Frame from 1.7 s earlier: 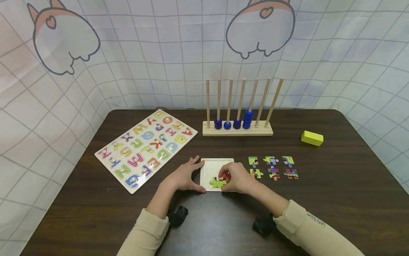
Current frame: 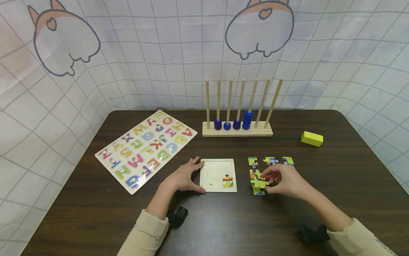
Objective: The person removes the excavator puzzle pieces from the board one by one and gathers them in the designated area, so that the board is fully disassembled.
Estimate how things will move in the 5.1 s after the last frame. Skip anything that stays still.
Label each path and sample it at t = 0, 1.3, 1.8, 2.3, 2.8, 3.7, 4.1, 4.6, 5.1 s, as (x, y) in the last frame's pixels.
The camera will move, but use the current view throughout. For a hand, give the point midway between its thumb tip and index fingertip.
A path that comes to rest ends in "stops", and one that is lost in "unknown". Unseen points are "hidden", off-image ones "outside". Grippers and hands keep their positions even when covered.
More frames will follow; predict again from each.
green puzzle piece with side tabs: (261, 183) (278, 190) (278, 190) hidden hidden hidden hidden hidden hidden
right hand: (261, 182) (278, 188) (273, 185) (257, 182) (237, 181) (226, 179) (226, 180) (225, 180) (232, 179)

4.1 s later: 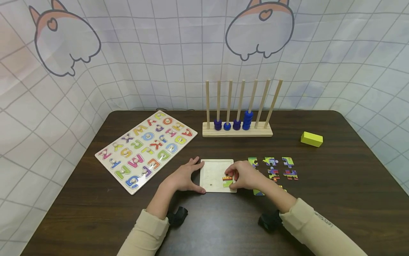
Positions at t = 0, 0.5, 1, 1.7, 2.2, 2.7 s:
green and orange corner puzzle piece: (228, 182) (227, 182) (234, 181) (261, 181) (282, 184) (295, 190)
right hand: (226, 180) (225, 180) (232, 179) (259, 179) (279, 182) (290, 186)

